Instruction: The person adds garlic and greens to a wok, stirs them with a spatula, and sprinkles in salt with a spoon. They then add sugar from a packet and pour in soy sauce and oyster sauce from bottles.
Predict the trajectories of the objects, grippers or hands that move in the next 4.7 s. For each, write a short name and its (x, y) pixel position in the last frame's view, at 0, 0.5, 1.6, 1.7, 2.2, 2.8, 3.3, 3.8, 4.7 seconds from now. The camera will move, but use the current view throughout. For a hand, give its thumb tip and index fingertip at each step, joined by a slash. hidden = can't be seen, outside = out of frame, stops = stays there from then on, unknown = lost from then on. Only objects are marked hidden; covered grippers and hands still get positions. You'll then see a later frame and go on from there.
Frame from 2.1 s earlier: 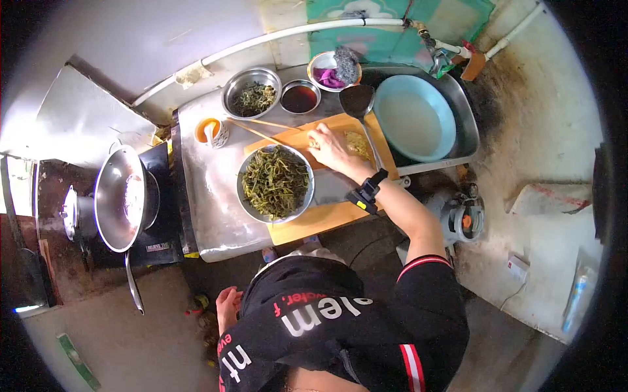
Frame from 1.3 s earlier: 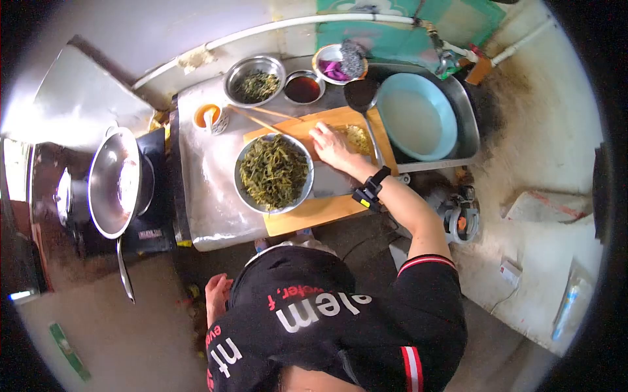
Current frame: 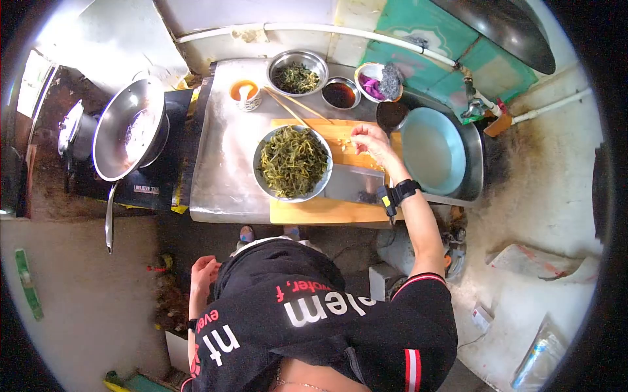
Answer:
steel wok with long handle: (129, 128) (129, 128) (123, 133) (123, 133) (128, 129) (127, 128) (127, 131) (124, 124) (113, 148)
handful of chopped garlic: (355, 140) (366, 144) (136, 135) (136, 135) (136, 135) (136, 135) (136, 136) (132, 124) (137, 140)
left hand: (213, 260)/(213, 257) (207, 260)/(209, 259) (111, 220)/(111, 227) (111, 220)/(112, 226) (115, 215)/(117, 218) (120, 214)/(119, 216) (121, 226)/(121, 218) (112, 228)/(114, 218) (103, 252)/(104, 248)
right hand: (353, 138)/(353, 136) (361, 140)/(361, 138) (97, 120)/(96, 121) (92, 117)/(90, 117) (88, 122)/(94, 119) (113, 132)/(107, 127) (114, 218)/(117, 214) (105, 221)/(109, 216) (100, 238)/(104, 236)

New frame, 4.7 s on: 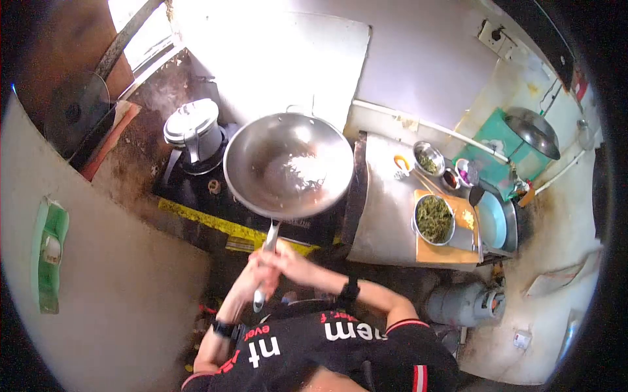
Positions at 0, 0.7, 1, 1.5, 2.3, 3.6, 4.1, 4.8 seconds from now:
steel wok with long handle: (289, 166) (311, 164) (302, 152) (288, 155) (293, 159) (279, 157) (284, 145) (317, 147)
handful of chopped garlic: (306, 171) (305, 160) (297, 155) (299, 159) (291, 155) (283, 165) (286, 154) (316, 161)
left hand: (278, 270)/(279, 265) (290, 261)/(287, 259) (289, 250)/(288, 246) (277, 260)/(279, 250) (272, 259)/(271, 256) (260, 265)/(263, 254) (273, 250)/(268, 247) (314, 250)/(310, 246)
right hand: (265, 253)/(262, 253) (278, 243)/(277, 242) (276, 233)/(269, 234) (263, 247)/(262, 241) (261, 241)/(255, 240) (249, 245)/(245, 242) (359, 217)/(354, 215) (435, 174)/(431, 175)

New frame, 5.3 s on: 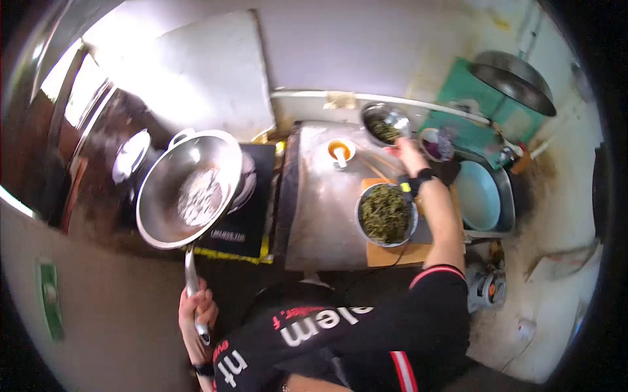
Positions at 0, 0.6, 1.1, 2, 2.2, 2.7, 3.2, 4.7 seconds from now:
steel wok with long handle: (189, 189) (177, 190) (187, 177) (199, 176) (206, 177) (215, 170) stops
small stainless steel bowl: (386, 123) (354, 177) (326, 196) (305, 168) (308, 173) (272, 172) (197, 170) (181, 141)
handful of chopped garlic: (200, 198) (162, 202) (171, 201) (184, 185) (188, 183) (200, 170) stops
small portion of chopped greens: (384, 129) (347, 186) (317, 207) (294, 177) (298, 181) (264, 178) (196, 175) (220, 181)
left hand: (199, 291)/(201, 286) (169, 299)/(172, 291) (172, 278)/(174, 271) (187, 267)/(187, 261) (195, 265)/(195, 259) (197, 253)/(199, 246) (171, 177)/(184, 175) (158, 160)/(152, 131)
right hand: (397, 142)/(394, 145) (381, 201)/(382, 204) (346, 235)/(347, 236) (315, 198)/(316, 195) (316, 201)/(315, 199) (276, 184)/(278, 181) (204, 153)/(206, 147) (205, 156)/(201, 153)

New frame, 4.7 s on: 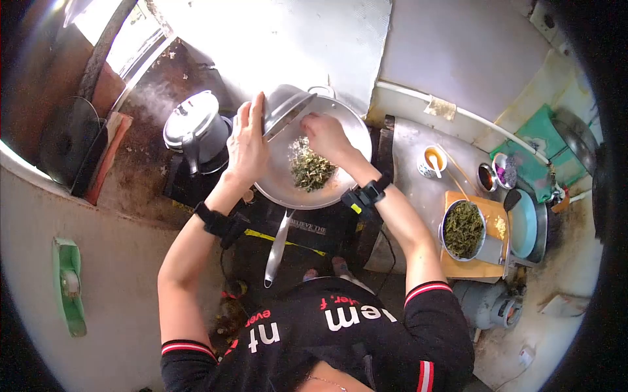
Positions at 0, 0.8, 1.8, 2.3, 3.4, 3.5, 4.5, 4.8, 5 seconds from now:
small stainless steel bowl: (285, 113) (246, 130) (241, 109) (235, 137) (414, 206) stops
clear plastic salt container: (71, 283) (71, 283) (71, 283) (71, 283) (71, 283) (71, 283) (88, 292) (140, 257) (171, 240)
white plastic salt spoon: hidden hidden hidden hidden hidden hidden (102, 305) (144, 283) (168, 235)
left hand: (257, 132)/(258, 93) (207, 150)/(203, 118) (202, 135)/(194, 102) (207, 164)/(209, 152) (225, 248)/(234, 241) (184, 253)/(192, 245) (99, 314)/(105, 312) (147, 288)/(153, 288) (172, 273)/(180, 276)
right hand: (310, 136)/(303, 131) (247, 148)/(236, 139) (297, 142)/(296, 135) (290, 113)/(292, 114) (413, 241)/(414, 238) (399, 254)/(398, 251) (122, 313)/(99, 301) (149, 283)/(136, 280) (170, 235)/(170, 233)

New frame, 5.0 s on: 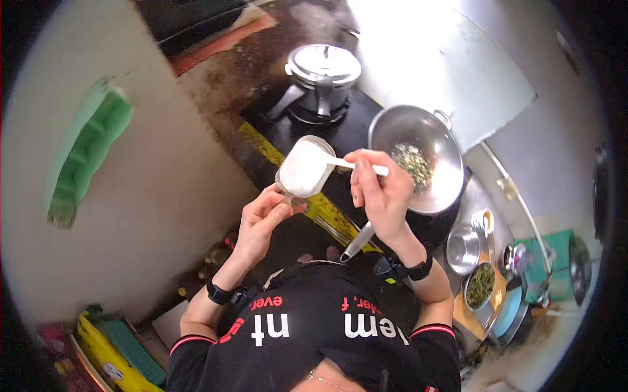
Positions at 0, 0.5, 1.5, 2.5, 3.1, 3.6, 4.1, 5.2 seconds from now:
clear plastic salt container: (306, 168) (371, 169) (365, 161) (382, 175) (381, 173) (361, 171) (339, 171) (92, 150)
white plastic salt spoon: (348, 165) (401, 175) (434, 158) (414, 178) (419, 172) (432, 169) hidden hidden
left hand: (286, 205)/(290, 213) (352, 192)/(356, 195) (348, 179)/(349, 189) (360, 190)/(362, 196) (360, 187)/(364, 191) (340, 189)/(341, 197) (325, 191)/(329, 199) (83, 169)/(89, 157)
right hand: (357, 166)/(350, 163) (409, 168)/(397, 172) (453, 163)/(447, 162) (423, 174)/(412, 178) (437, 169)/(428, 172) (440, 171)/(437, 170) (354, 194)/(347, 180) (346, 222)/(340, 210)

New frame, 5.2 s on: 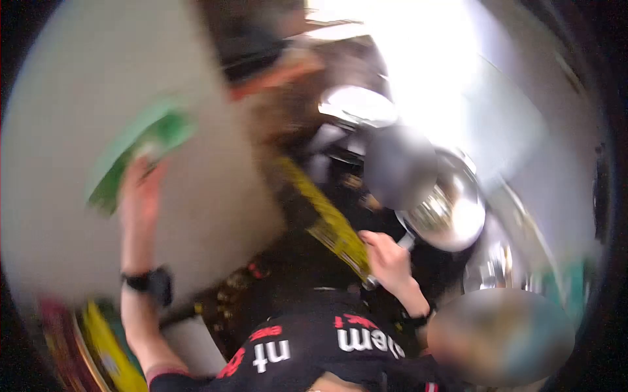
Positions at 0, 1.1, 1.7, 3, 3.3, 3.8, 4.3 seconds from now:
metal spatula: hidden (523, 335) (533, 337) (440, 197) (456, 229) (448, 186) (442, 218)
left hand: (135, 167)/(142, 158) (383, 270)/(378, 264) (395, 267)/(385, 268) (394, 265)/(385, 265) stops
right hand: (372, 246)/(367, 235) (506, 357)/(510, 358) (514, 347)/(518, 344) (442, 231)/(443, 226) (464, 270)/(466, 253) (446, 220)/(450, 204) (449, 258)/(450, 243)

